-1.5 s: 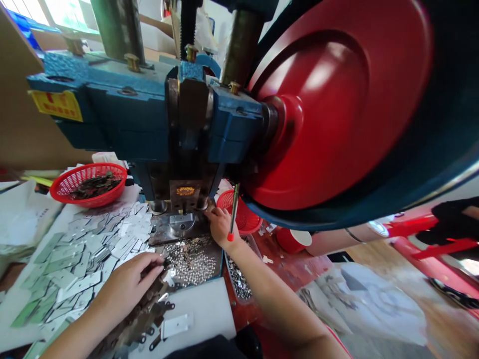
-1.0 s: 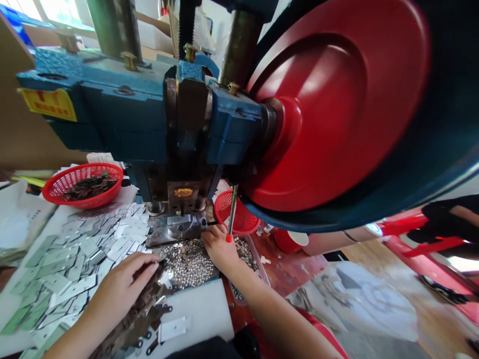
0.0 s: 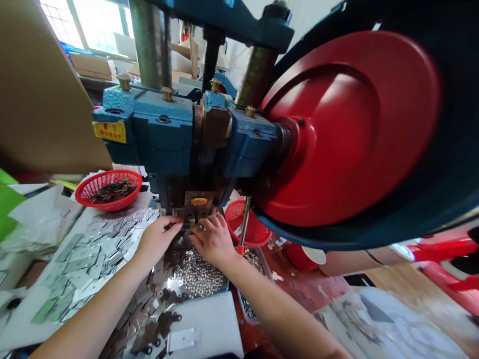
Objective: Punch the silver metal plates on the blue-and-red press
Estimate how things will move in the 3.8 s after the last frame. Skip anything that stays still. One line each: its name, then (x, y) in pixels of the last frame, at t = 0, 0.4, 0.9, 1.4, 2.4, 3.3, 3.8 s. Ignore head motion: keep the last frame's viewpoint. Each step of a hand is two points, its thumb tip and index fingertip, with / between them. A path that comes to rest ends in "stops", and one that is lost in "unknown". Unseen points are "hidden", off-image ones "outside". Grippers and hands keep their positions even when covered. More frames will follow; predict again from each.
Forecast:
right hand: (189, 235)/(188, 227) (196, 232)/(194, 223) (194, 236)/(192, 227) (197, 228)/(193, 222) (202, 231)/(190, 224) (193, 235)/(190, 227) (223, 235)/(217, 230)

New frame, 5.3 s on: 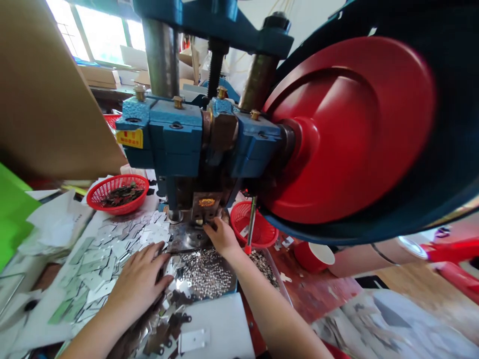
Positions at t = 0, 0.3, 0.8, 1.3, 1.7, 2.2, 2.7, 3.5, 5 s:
silver metal plate: (209, 223) (245, 222) hidden hidden hidden hidden hidden hidden hidden
silver metal plate: hidden hidden (158, 278) (169, 275) (173, 268) (193, 249) (189, 251) (196, 226) (197, 228)
left hand: (167, 269)/(169, 256) (168, 265)/(165, 263) (153, 271)/(152, 269) (164, 278)/(164, 264) (168, 265)/(166, 259) (188, 249)/(186, 242) (188, 255)/(188, 247) (193, 224)/(198, 219) (166, 265)/(165, 258)
right hand: (206, 224)/(206, 223) (244, 229)/(242, 224) (226, 252)/(221, 253) (219, 254)/(217, 255) (202, 230)/(199, 229) (201, 247)/(196, 241) (202, 250)/(196, 250) (203, 225)/(201, 218) (222, 240)/(218, 234)

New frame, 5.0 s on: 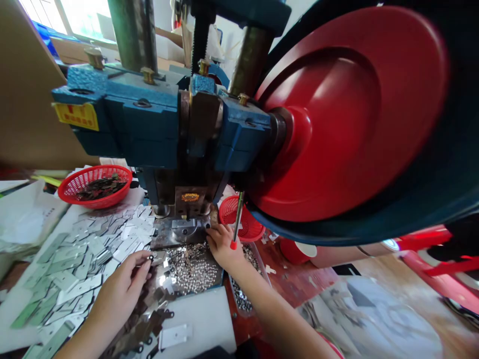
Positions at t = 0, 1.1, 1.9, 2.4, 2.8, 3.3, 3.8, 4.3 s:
dark metal tab: (147, 260) (151, 233) (169, 223) (172, 222) (173, 222) (174, 221) hidden hidden
left hand: (148, 262)/(148, 254) (160, 230)/(162, 226) (177, 218)/(178, 219) (177, 219)/(180, 216) (179, 218)/(183, 216) (179, 218)/(184, 215) (167, 219)/(168, 214) (152, 244)/(154, 235)
right hand: (209, 235)/(206, 229) (184, 229)/(183, 223) (190, 230)/(186, 223) (185, 232)/(183, 223) (186, 235)/(184, 224) (186, 233)/(184, 223) (211, 232)/(205, 228) (238, 243)/(225, 244)

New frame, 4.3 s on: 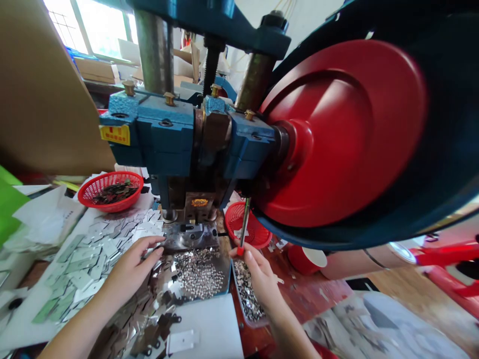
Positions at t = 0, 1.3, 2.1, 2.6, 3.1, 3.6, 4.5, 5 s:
silver metal plate: (181, 341) (182, 338) (167, 274) (170, 253) (182, 253) (190, 226) stops
left hand: (162, 247)/(163, 238) (175, 346)/(181, 328) (165, 272)/(167, 264) (163, 257)/(167, 243) (177, 256)/(180, 247) (186, 229)/(187, 227) (177, 280)/(177, 274) (176, 286)/(173, 284)
right hand: (245, 249)/(232, 250) (208, 290)/(202, 288) (209, 248)/(206, 252) (194, 235)/(191, 226) (181, 258)/(182, 258) (197, 231)/(195, 228) (212, 245)/(208, 244) (214, 243)/(211, 236)

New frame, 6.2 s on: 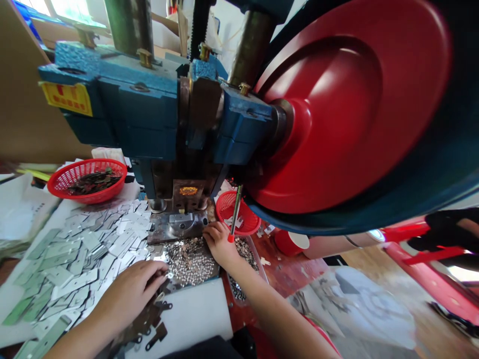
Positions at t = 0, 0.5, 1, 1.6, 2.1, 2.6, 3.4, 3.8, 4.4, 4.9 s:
silver metal plate: (181, 218) (181, 218) (176, 219) (181, 218) (182, 217) (183, 218) (183, 218) (211, 206) (235, 222) hidden
dark metal tab: (159, 274) (150, 245) (157, 218) (167, 217) (169, 216) hidden hidden hidden hidden hidden
left hand: (163, 274)/(165, 273) (157, 243)/(160, 237) (167, 216)/(170, 213) (175, 214)/(176, 213) (173, 214)/(176, 211) (155, 220)/(157, 214) (123, 259)/(124, 253) (136, 267)/(136, 258) (144, 264)/(143, 256) (148, 248)/(154, 239)
right hand: (206, 232)/(201, 233) (191, 215)/(188, 215) (182, 225)/(179, 219) (187, 223)/(183, 217) (182, 226)/(181, 217) unknown

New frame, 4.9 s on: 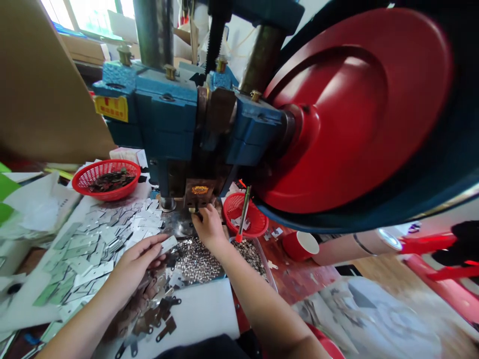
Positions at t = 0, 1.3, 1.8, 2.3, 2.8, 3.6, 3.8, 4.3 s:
silver metal plate: (167, 244) (189, 213) (190, 213) (191, 217) (191, 217) (186, 217) (187, 216) (191, 217)
dark metal tab: hidden hidden hidden hidden (164, 262) (164, 224) (170, 217) (177, 216)
left hand: (161, 243)/(165, 236) (187, 213)/(188, 208) (188, 213)/(193, 209) (169, 248)/(171, 246) (168, 262)/(169, 262) (175, 220)/(176, 219) (179, 214)/(181, 214) (185, 212)/(185, 212)
right hand: (196, 215)/(193, 214) (197, 215)/(197, 209) (196, 213)/(194, 206) (213, 232)/(208, 232) (212, 234)/(208, 232) (192, 222)/(188, 218) (192, 221)/(189, 217) (196, 221)/(192, 216)

